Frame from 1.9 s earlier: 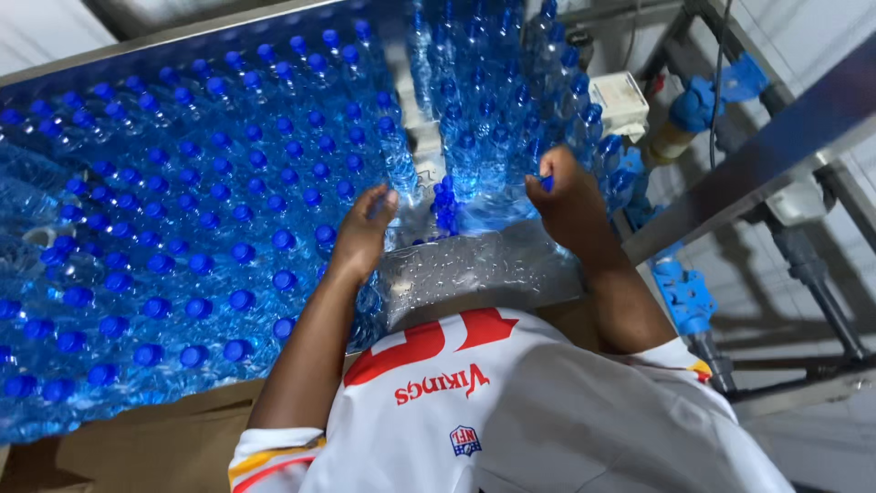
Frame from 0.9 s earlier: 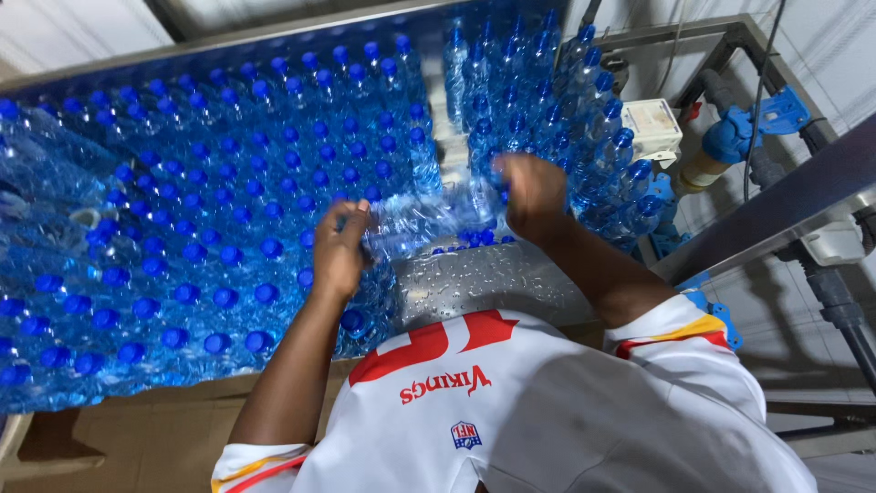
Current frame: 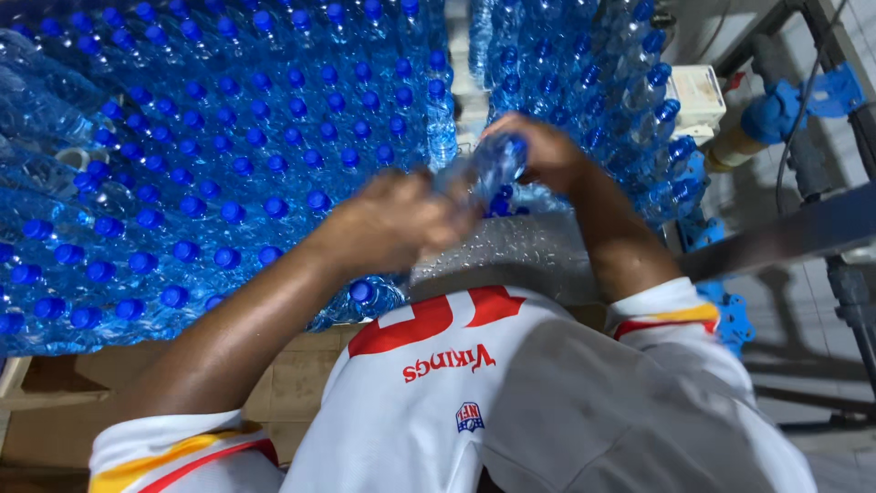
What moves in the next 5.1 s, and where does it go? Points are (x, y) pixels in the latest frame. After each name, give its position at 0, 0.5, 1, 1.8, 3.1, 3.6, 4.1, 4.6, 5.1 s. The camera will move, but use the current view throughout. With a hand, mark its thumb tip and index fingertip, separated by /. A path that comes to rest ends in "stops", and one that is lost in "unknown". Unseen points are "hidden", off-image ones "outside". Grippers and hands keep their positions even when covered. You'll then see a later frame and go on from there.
clear blue plastic bottle: (475, 175) (434, 165) (434, 137) stops
clear blue plastic bottle: hidden hidden hidden (583, 159) (436, 180) (425, 205) (449, 212) (470, 215) (426, 185)
blue bottle cap: (515, 148) (430, 134) (429, 117) stops
blue bottle cap: hidden hidden hidden hidden (519, 138) (510, 191) (529, 215) (517, 201) (430, 153)
left hand: (432, 219)/(452, 219) (410, 230)/(378, 180) (422, 235)/(390, 181) (465, 228)/(446, 168) (341, 154)/(365, 151) (338, 171)/(357, 170) (372, 162)/(384, 179) (461, 240)/(454, 216) (407, 217)/(374, 174)
right hand: (500, 187)/(487, 143) (424, 143)/(423, 129) (430, 218)/(440, 223) (583, 113)/(588, 110) (525, 129)/(516, 146) (515, 198)/(502, 167) (542, 207)/(515, 185) (506, 231)/(491, 190) (418, 153)/(435, 148)

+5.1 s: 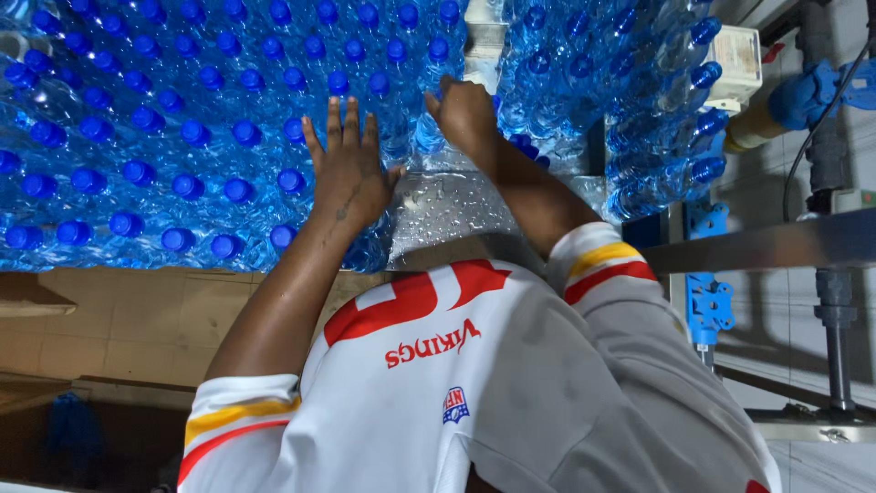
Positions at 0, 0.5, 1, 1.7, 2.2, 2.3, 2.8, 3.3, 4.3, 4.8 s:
clear blue plastic bottle: (430, 134) (427, 98) stops
clear blue plastic bottle: hidden hidden (586, 183) (588, 174) (471, 140) (463, 143) (425, 134) (473, 184) (409, 143) (408, 126)
blue bottle cap: (438, 96) (423, 78) stops
blue bottle cap: hidden (471, 126) (644, 137) (654, 159) (574, 122) (528, 116) (524, 122) (497, 156) (407, 107) (416, 86)
left hand: (404, 167)/(371, 113) (405, 176)/(377, 125) (418, 167)/(392, 110) (423, 106)/(440, 109) (385, 140)/(397, 121) (441, 170)/(427, 128) (357, 106)/(355, 114) (469, 245)/(477, 226) (394, 166)/(374, 116) (404, 162)/(373, 107)
right hand: (423, 93)/(442, 90) (473, 141)/(479, 142) (604, 180)/(617, 166) (631, 148)/(642, 162) (573, 95)/(561, 101) (540, 86)/(500, 109) (532, 96)/(517, 92) (482, 161)/(475, 162) (393, 133)/(397, 114) (460, 88)/(469, 96)

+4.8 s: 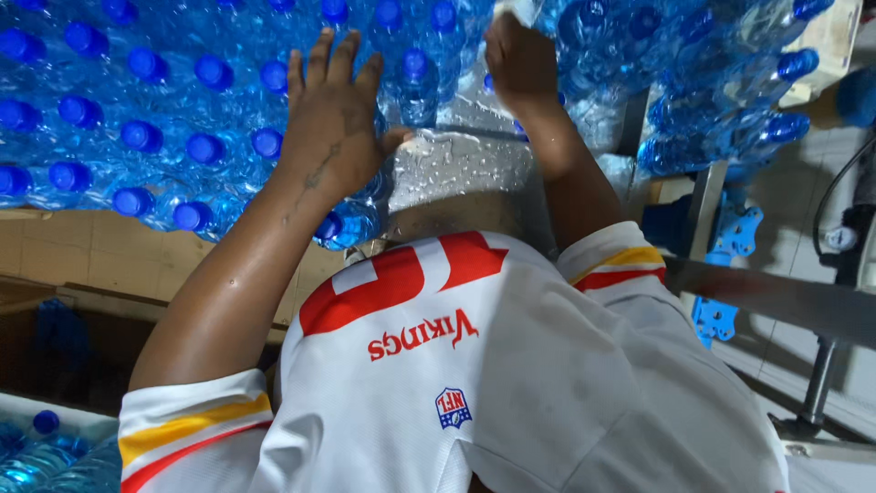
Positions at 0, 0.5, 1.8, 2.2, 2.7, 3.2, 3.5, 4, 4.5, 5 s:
clear blue plastic bottle: hidden hidden (502, 134) (439, 153) (399, 188) (491, 187) (440, 175) (408, 141) stops
blue bottle cap: hidden (532, 114) (592, 123) (547, 176) (522, 232) (481, 160) (468, 135) (402, 111) stops
left hand: (410, 130)/(378, 52) (440, 140)/(421, 54) (472, 193)/(469, 124) (338, 110)/(346, 128) (271, 120)/(286, 134) (399, 303)/(399, 195) (373, 200)/(356, 107) (375, 194)/(367, 108) (410, 186)/(407, 93) (419, 150)/(396, 57)
right hand: (489, 30)/(498, 42) (524, 118)/(535, 110) (616, 78)/(567, 95) (570, 152)/(548, 122) (545, 225)/(521, 200) (646, 134)/(626, 176) (441, 135)/(459, 135) (408, 197)/(429, 152) (456, 124)/(470, 88) outside

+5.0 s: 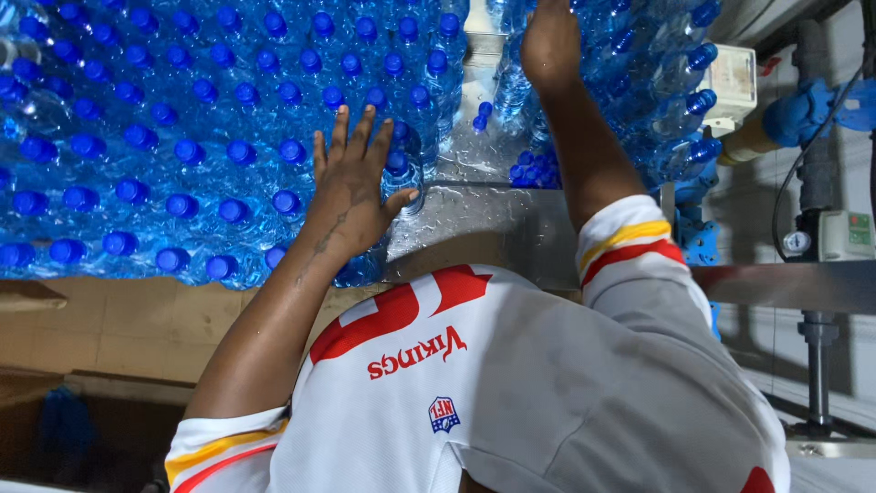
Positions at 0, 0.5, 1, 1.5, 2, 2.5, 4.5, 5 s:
clear blue plastic bottle: (527, 89) (519, 94) (421, 96) (369, 116) (405, 161) (419, 157) (404, 221) (404, 221)
blue bottle cap: hidden hidden (571, 44) (486, 89) (509, 145) (534, 164) (398, 204) (398, 204)
left hand: (415, 189)/(391, 121) (412, 187)/(383, 123) (270, 83)/(339, 74) (233, 113)/(273, 78) (317, 172)/(319, 156) (314, 137)/(333, 131) unknown
right hand: (534, 18)/(533, 5) (511, 41)/(524, 11) (541, 32)/(540, 31) (505, 101)/(477, 42) (525, 95)/(504, 103) (519, 211)/(516, 167) (487, 131)/(473, 121) (465, 58)/(472, 61)

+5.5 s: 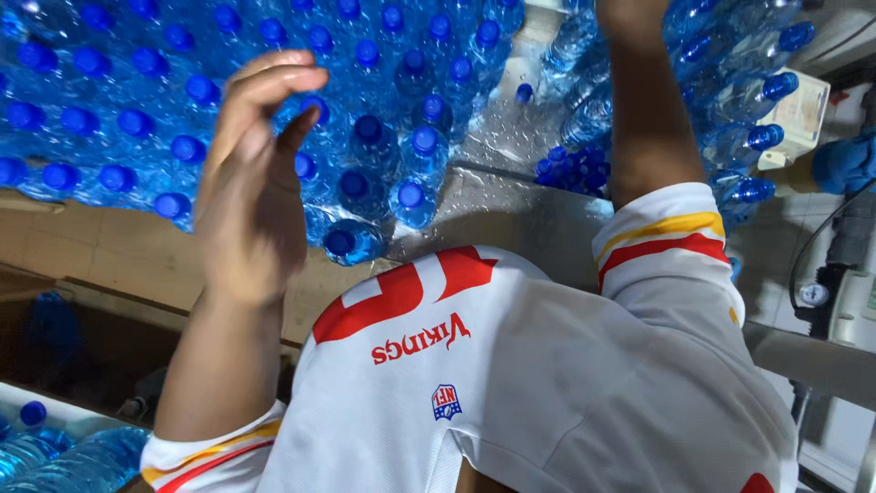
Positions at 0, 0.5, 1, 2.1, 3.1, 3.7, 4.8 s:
clear blue plastic bottle: hidden (571, 46) (577, 67) (453, 108) (426, 143) (509, 225) (412, 251)
left hand: (266, 138)/(319, 94) (313, 124)/(316, 94) (311, 122)/(321, 98) (382, 107)/(374, 89) (308, 99)/(336, 102) (445, 321)/(443, 290) (410, 271)/(430, 204)

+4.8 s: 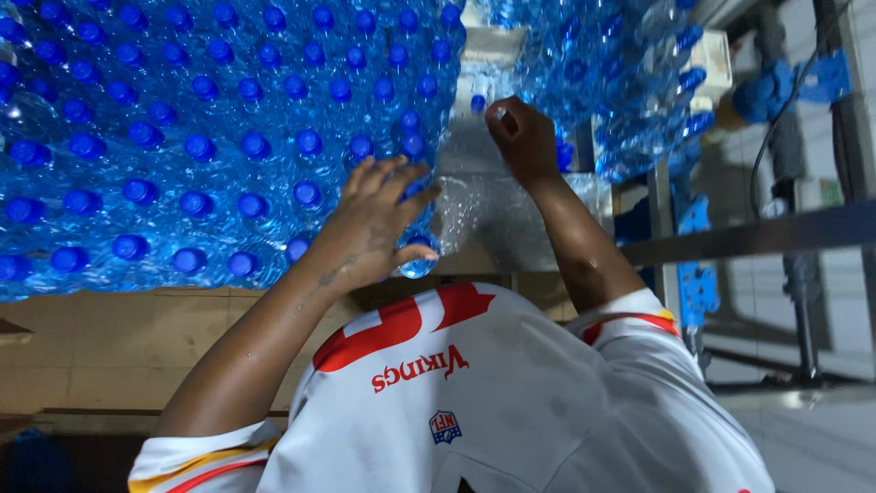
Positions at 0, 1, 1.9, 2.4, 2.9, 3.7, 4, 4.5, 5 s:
clear blue plastic bottle: hidden hidden hidden hidden (470, 124) (479, 157) (492, 142) (489, 152) (544, 170)
left hand: (435, 255)/(438, 187) (452, 162)/(427, 111) (444, 162)/(423, 108) (363, 63)/(370, 50) (390, 114)/(420, 107) (388, 108)/(405, 119) (438, 136)/(444, 131) (403, 104)/(422, 108) (532, 211)/(534, 175)
right hand: (481, 124)/(484, 114) (468, 85)/(460, 79) unknown

